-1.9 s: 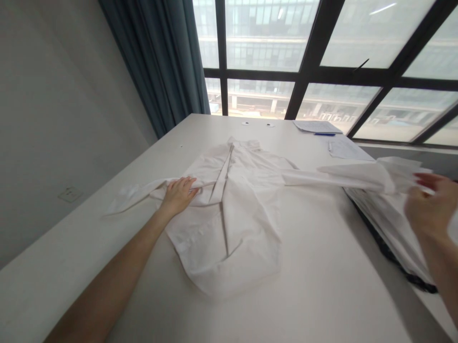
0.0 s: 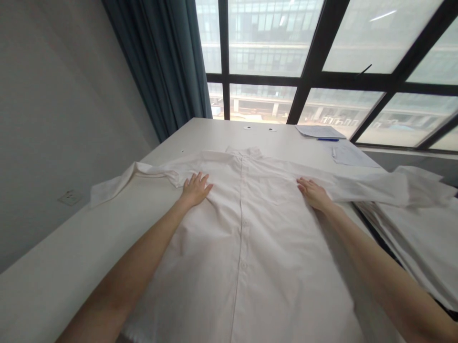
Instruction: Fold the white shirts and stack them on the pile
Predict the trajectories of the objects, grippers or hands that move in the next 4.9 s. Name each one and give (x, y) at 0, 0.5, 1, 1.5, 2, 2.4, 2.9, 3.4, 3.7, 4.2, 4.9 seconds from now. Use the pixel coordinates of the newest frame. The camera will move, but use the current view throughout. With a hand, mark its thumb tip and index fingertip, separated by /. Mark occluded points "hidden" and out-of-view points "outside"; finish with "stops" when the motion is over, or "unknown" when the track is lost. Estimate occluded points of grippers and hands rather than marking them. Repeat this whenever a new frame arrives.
white long-sleeved shirt: (241, 229) (239, 226) (239, 230) (239, 234) (239, 235) (238, 236) (239, 238) (239, 236) (239, 237) (244, 238) (246, 241)
left hand: (210, 185)/(207, 176) (195, 176)/(199, 172) (192, 196)/(190, 198) (186, 191)/(189, 181) (177, 205)/(182, 195) (165, 223)/(170, 214) (202, 227)/(211, 218) (209, 243)/(214, 221) (187, 248)/(192, 224) (195, 244)/(199, 221) (241, 241)/(247, 227)
right hand: (300, 184)/(296, 181) (307, 182)/(305, 177) (312, 212)/(310, 202) (312, 216)/(305, 211) (327, 264)/(313, 239) (355, 307)/(332, 274) (298, 243)/(288, 227) (285, 247)/(279, 226) (297, 251)/(292, 228) (307, 251)/(302, 227) (264, 296)/(248, 269)

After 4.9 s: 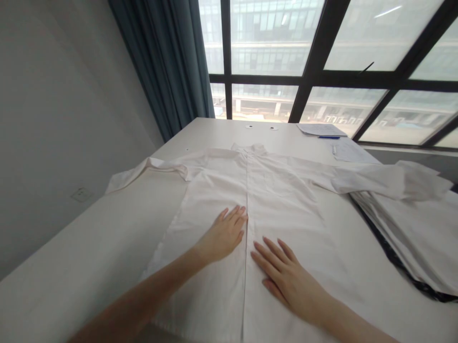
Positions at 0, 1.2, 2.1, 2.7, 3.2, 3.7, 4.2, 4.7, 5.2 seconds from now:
white long-sleeved shirt: (248, 231) (245, 223) (246, 219) (247, 218) (248, 220) (248, 224) stops
left hand: (243, 230)/(249, 218) (207, 173)/(205, 167) (191, 171)/(191, 172) (195, 177)/(192, 167) (210, 183)/(213, 174) (208, 188)/(206, 176) (245, 236)/(249, 214) (201, 240)/(204, 216) (214, 196)/(220, 192)
right hand: (265, 278)/(250, 255) (288, 176)/(289, 172) (291, 180)/(287, 172) (267, 209)/(261, 198) (267, 211)/(261, 198) (284, 215)/(277, 200) (270, 249)/(260, 228) (309, 257)/(304, 232) (291, 226)/(281, 212)

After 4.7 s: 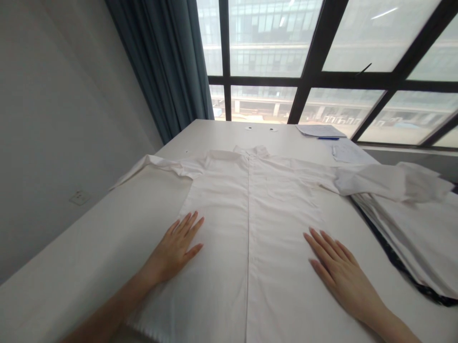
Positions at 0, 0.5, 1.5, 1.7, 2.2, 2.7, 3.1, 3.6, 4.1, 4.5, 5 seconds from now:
left hand: (201, 245)/(204, 220) (213, 199)/(219, 195) (251, 195)/(255, 185) (248, 192)/(253, 183) (247, 194)/(249, 184) (247, 220)/(248, 203) (207, 235)/(206, 213) (235, 221)/(232, 203) (205, 201)/(202, 188) (229, 263)/(236, 237) (197, 296)/(195, 255)
right hand: (310, 262)/(305, 236) (292, 230)/(282, 215) (292, 338)/(267, 322) (289, 255)/(274, 244) (263, 198)/(257, 188) stops

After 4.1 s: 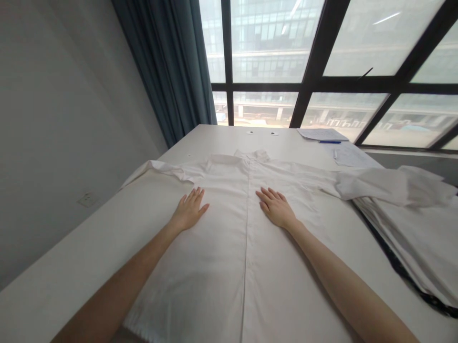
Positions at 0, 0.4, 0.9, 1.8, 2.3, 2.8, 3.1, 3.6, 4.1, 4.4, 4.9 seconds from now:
white long-sleeved shirt: (247, 235) (247, 235) (246, 235) (245, 230) (246, 226) (248, 223) stops
left hand: (206, 204)/(203, 191) (228, 266)/(235, 239) (195, 298)/(194, 257) (244, 195)/(248, 185) (245, 198)/(247, 187) (248, 180)/(248, 172) (248, 177)/(248, 169) (236, 161)/(234, 156) (241, 168)/(243, 165) (235, 165)/(239, 164) (248, 173)/(247, 166)

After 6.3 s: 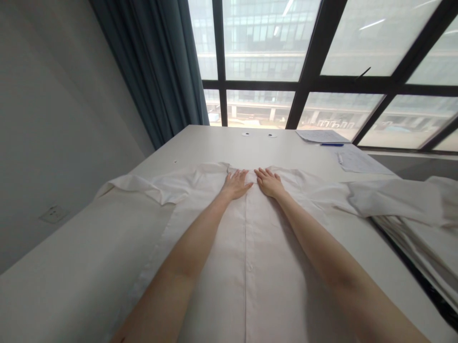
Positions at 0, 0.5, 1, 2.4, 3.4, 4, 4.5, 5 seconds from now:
white long-sleeved shirt: (246, 241) (245, 242) (246, 243) (246, 253) (250, 278) (248, 272) (247, 270) (246, 267)
left hand: (252, 182)/(250, 172) (243, 178)/(236, 169) (244, 181)/(243, 171) (261, 222)/(264, 208) (248, 313)/(252, 248) outside/(175, 342) (181, 310)/(196, 284) outside
right hand: (258, 178)/(255, 171) (260, 178)/(267, 170) (257, 182)/(254, 174) unknown

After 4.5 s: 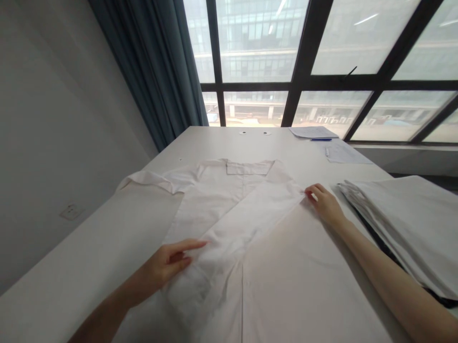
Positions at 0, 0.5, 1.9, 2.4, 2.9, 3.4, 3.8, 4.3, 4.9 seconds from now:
left hand: (195, 258)/(205, 245) (215, 299)/(221, 286) (205, 290)/(225, 273) (201, 283)/(207, 283) (201, 274)/(205, 274) (204, 296)/(208, 292) (208, 290)/(208, 292) (210, 289)/(226, 277) (215, 297)/(236, 273)
right hand: (307, 196)/(303, 196) (304, 194)/(303, 193) (255, 248)/(244, 235) (247, 268)/(239, 258) (233, 306)/(226, 307) (230, 303)/(216, 297) (242, 269)/(233, 273) (254, 235)/(241, 227) (267, 190)/(266, 180)

